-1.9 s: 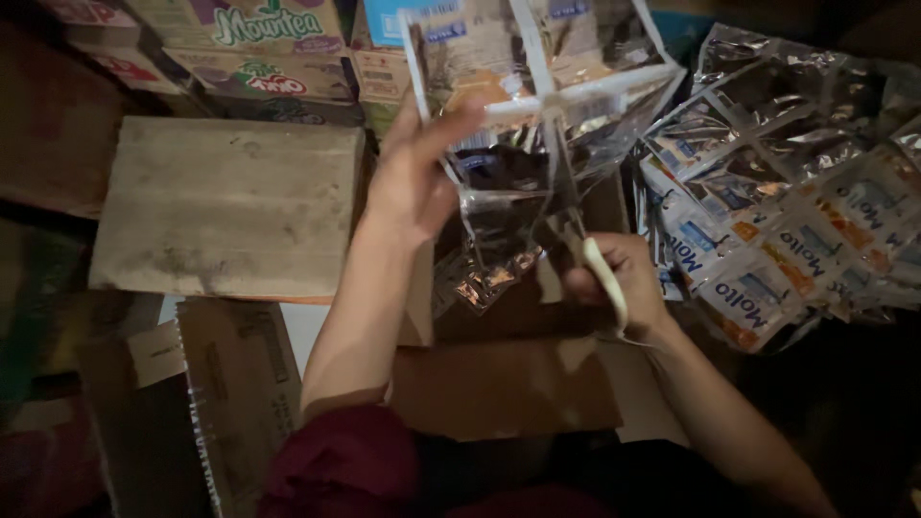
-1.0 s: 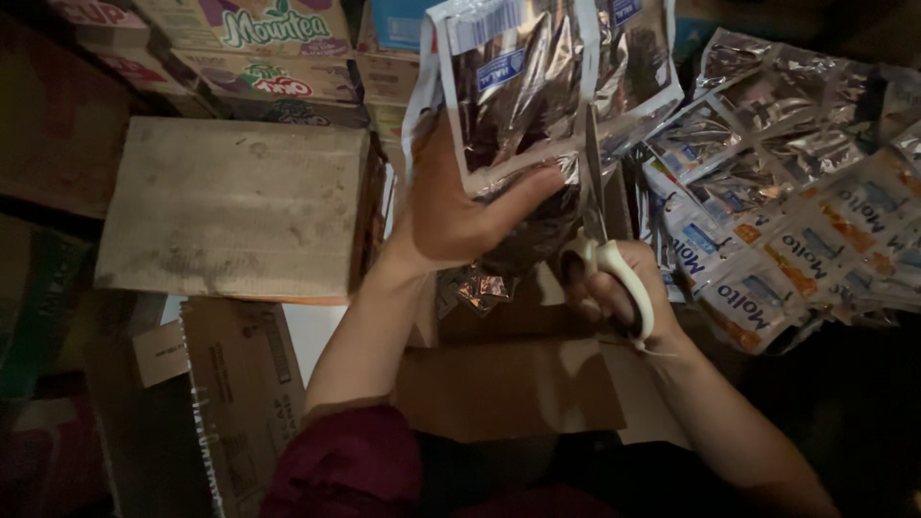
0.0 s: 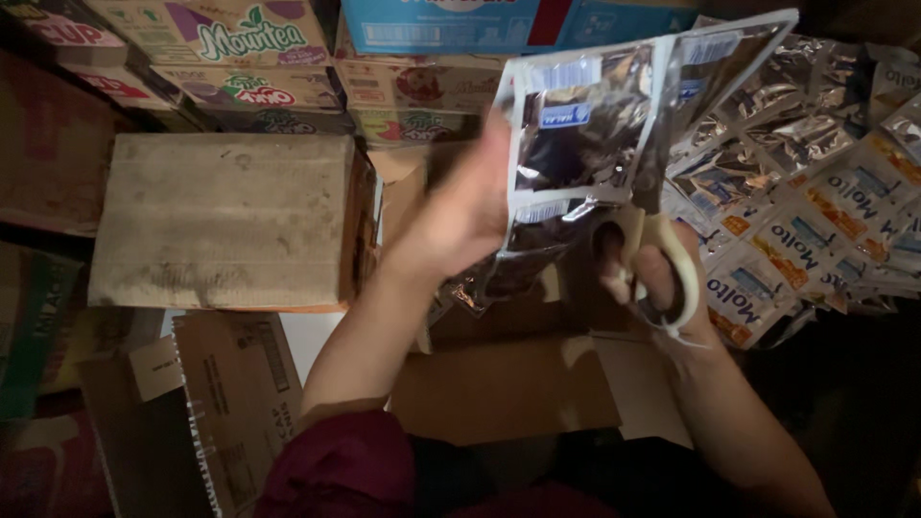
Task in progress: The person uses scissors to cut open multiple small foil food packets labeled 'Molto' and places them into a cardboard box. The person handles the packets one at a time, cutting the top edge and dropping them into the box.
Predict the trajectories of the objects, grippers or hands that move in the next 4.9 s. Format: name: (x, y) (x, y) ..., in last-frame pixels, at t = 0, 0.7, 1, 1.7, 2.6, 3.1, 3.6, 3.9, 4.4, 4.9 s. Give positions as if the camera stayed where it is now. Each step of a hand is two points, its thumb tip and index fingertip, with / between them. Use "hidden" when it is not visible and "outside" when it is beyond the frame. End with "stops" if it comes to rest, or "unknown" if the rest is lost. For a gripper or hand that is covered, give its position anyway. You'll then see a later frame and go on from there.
white-handled scissors: (649, 219) (555, 254) (559, 251) (563, 253) (589, 236) (591, 240) (604, 217) (557, 231) (541, 242) (553, 247)
foil Molto sachet sheet: (619, 144) (478, 132) (474, 134) (487, 141) (537, 152) (546, 160) (558, 159) (499, 129) (467, 116) (479, 124)
left hand: (499, 120)/(577, 112) (452, 174)/(433, 104) (466, 179)/(454, 105) (470, 191)/(453, 106) (527, 229)/(511, 225) (522, 232)/(510, 188) (417, 69)/(539, 103) (394, 74)/(433, 53) (473, 148)/(452, 105) (501, 174)/(489, 139)
right hand: (651, 255)/(619, 268) (550, 291)/(559, 290) (558, 289)/(564, 297) (566, 293)/(563, 307) (587, 266)/(593, 288) (581, 271)/(594, 295) (587, 250)/(593, 268) (547, 261)/(547, 258) (534, 277)/(548, 283) (555, 288)/(561, 294)

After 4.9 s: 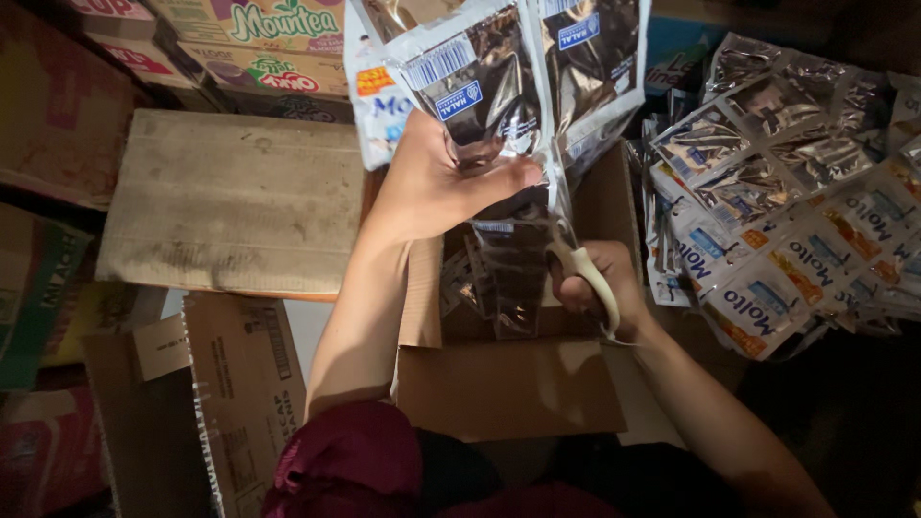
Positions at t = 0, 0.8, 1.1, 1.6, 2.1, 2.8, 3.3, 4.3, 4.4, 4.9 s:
white-handled scissors: (568, 249) (586, 248) (596, 241) (598, 244) (626, 229) (569, 239) (575, 244) (567, 262) (570, 262) (586, 245)
foil Molto sachet sheet: (511, 122) (551, 129) (572, 129) (574, 130) (607, 153) (526, 128) (535, 128) (504, 137) (502, 137) (548, 142)
left hand: (529, 173)/(519, 138) (549, 216)/(537, 165) (558, 223)/(546, 178) (555, 229)/(545, 191) (580, 238)/(576, 205) (503, 145)/(480, 82) (522, 174)/(513, 124) (483, 204)/(488, 148) (491, 209)/(494, 152) (491, 164)/(493, 82)
right hand: (570, 289)/(572, 296) (604, 294)/(563, 298) (610, 286)/(584, 298) (603, 289)/(599, 307) (642, 280)/(604, 296) (562, 277)/(565, 283) (579, 285)/(578, 304) (584, 301)/(579, 315) (588, 309)/(578, 316) (588, 285)/(589, 297)

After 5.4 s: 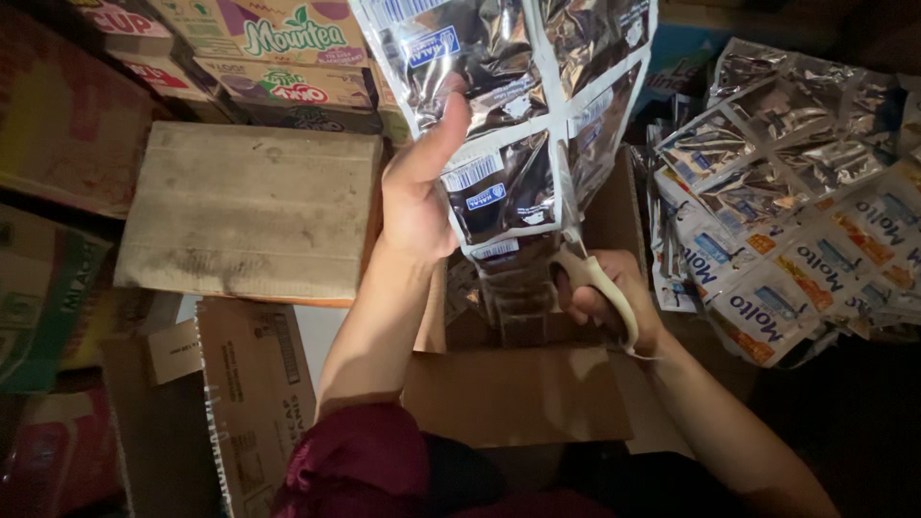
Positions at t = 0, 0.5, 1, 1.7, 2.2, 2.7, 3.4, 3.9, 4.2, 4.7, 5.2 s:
white-handled scissors: (574, 252) (576, 249) (579, 244) (599, 241) (614, 236) (618, 231) (637, 214) (581, 183) (539, 158) (341, 194) (328, 230)
foil Molto sachet sheet: (525, 129) (531, 127) (538, 127) (573, 137) (594, 146) (597, 149) (602, 183) (507, 260) stops
left hand: (448, 103)/(484, 70) (448, 107)/(504, 85) (463, 112)/(521, 115) (508, 172)/(528, 145) (510, 188)/(541, 182) (527, 182)/(556, 174) (542, 214)/(569, 210) (547, 157)/(554, 116) (555, 162)/(541, 130) (341, 171)/(340, 156) (353, 225)/(319, 209)
right hand: (583, 295)/(580, 309) (575, 291)/(578, 305) (584, 290)/(592, 303) (604, 290)/(593, 304) (627, 285)/(593, 299) (625, 276)/(601, 293) (620, 240)/(609, 280) (560, 196)/(553, 204) (532, 182)/(534, 180) (367, 224)/(361, 213) (341, 236)/(343, 225)

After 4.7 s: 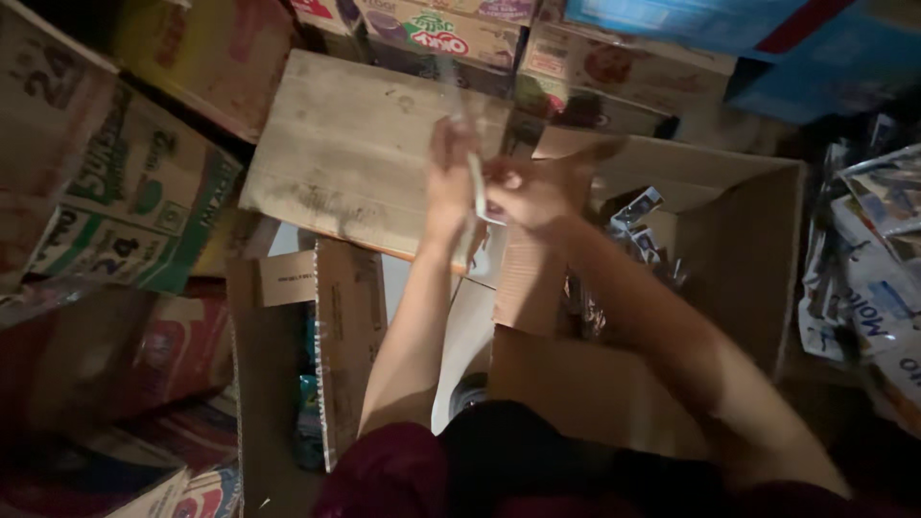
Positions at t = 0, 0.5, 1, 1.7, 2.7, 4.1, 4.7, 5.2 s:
white-handled scissors: (472, 158) (434, 187) (433, 203) stops
foil Molto sachet sheet: (881, 259) (881, 259) (881, 259) (881, 259) (881, 259) (881, 259) outside outside
open cardboard box: (648, 295) (648, 295) (648, 295) (618, 252) (618, 260) stops
left hand: (468, 133)/(467, 116) (452, 185)/(423, 163) (573, 212)/(522, 167) (525, 173)/(522, 140) (815, 257)/(842, 206) (787, 294)/(869, 290) (890, 217)/(846, 226) outside/(890, 222)
right hand: (478, 191)/(473, 177) (446, 196)/(448, 185) (600, 188)/(621, 144) (730, 117)/(729, 110) (860, 243)/outside (784, 344)/outside outside (904, 287)/outside

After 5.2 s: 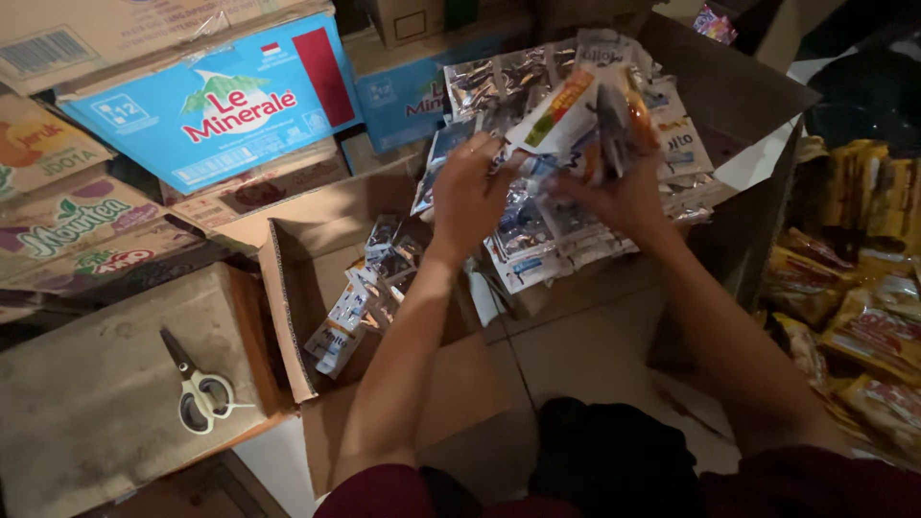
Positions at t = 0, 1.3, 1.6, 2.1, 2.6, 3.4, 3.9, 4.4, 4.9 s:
foil Molto sachet sheet: (561, 129) (403, 88) (384, 152) (336, 188) (242, 254) (195, 292) (150, 299) (256, 243) (314, 258)
left hand: (519, 158)/(504, 160) (386, 120)/(363, 80) (357, 119)/(361, 92) (213, 180)/(186, 130) outside outside outside (100, 257)/(48, 266) (338, 254)/(278, 119)
right hand: (555, 188)/(597, 129) outside (383, 70)/(380, 40) (412, 76)/(415, 47) (395, 76)/(395, 53) (355, 144)/(337, 110) (313, 112)/(314, 62) (308, 122)/(310, 85) (374, 170)/(366, 143)

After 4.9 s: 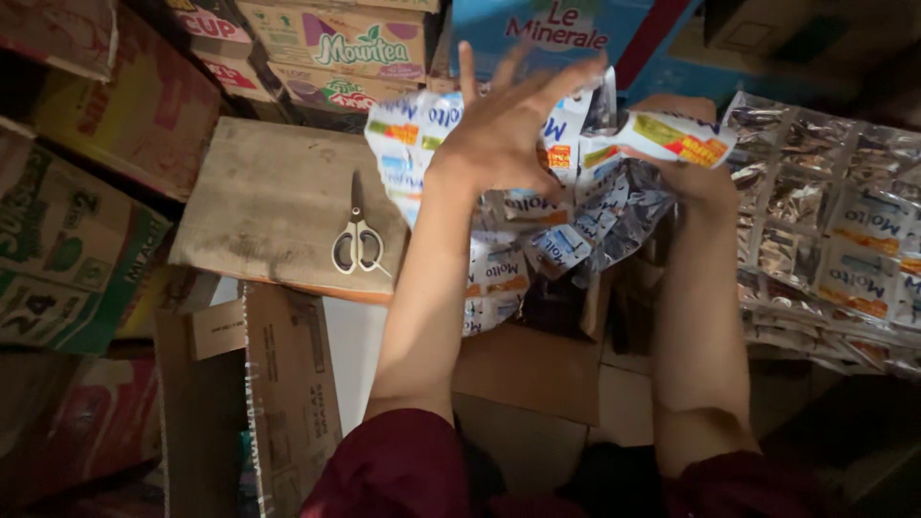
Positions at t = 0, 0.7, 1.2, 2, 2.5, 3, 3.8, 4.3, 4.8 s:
foil Molto sachet sheet: (540, 194) (572, 192) (607, 204) (638, 204) (575, 176) (508, 177) (570, 141) (595, 152) (501, 171)
left hand: (553, 203)/(597, 62) (533, 106)/(527, 76) (554, 181)/(589, 90) (577, 231)/(577, 221) (544, 155)/(548, 159) (524, 93)/(528, 102) (551, 194)/(518, 146) (512, 152)/(518, 154) (337, 82)/(343, 54)
right hand: (617, 151)/(625, 125) (758, 75)/(798, 56) (755, 77)/(775, 48) (875, 89)/(888, 56) (724, 80)/(756, 65) (520, 200)/(524, 149) (577, 108)/(607, 60) (697, 76)/(709, 27) (584, 118)/(618, 68)

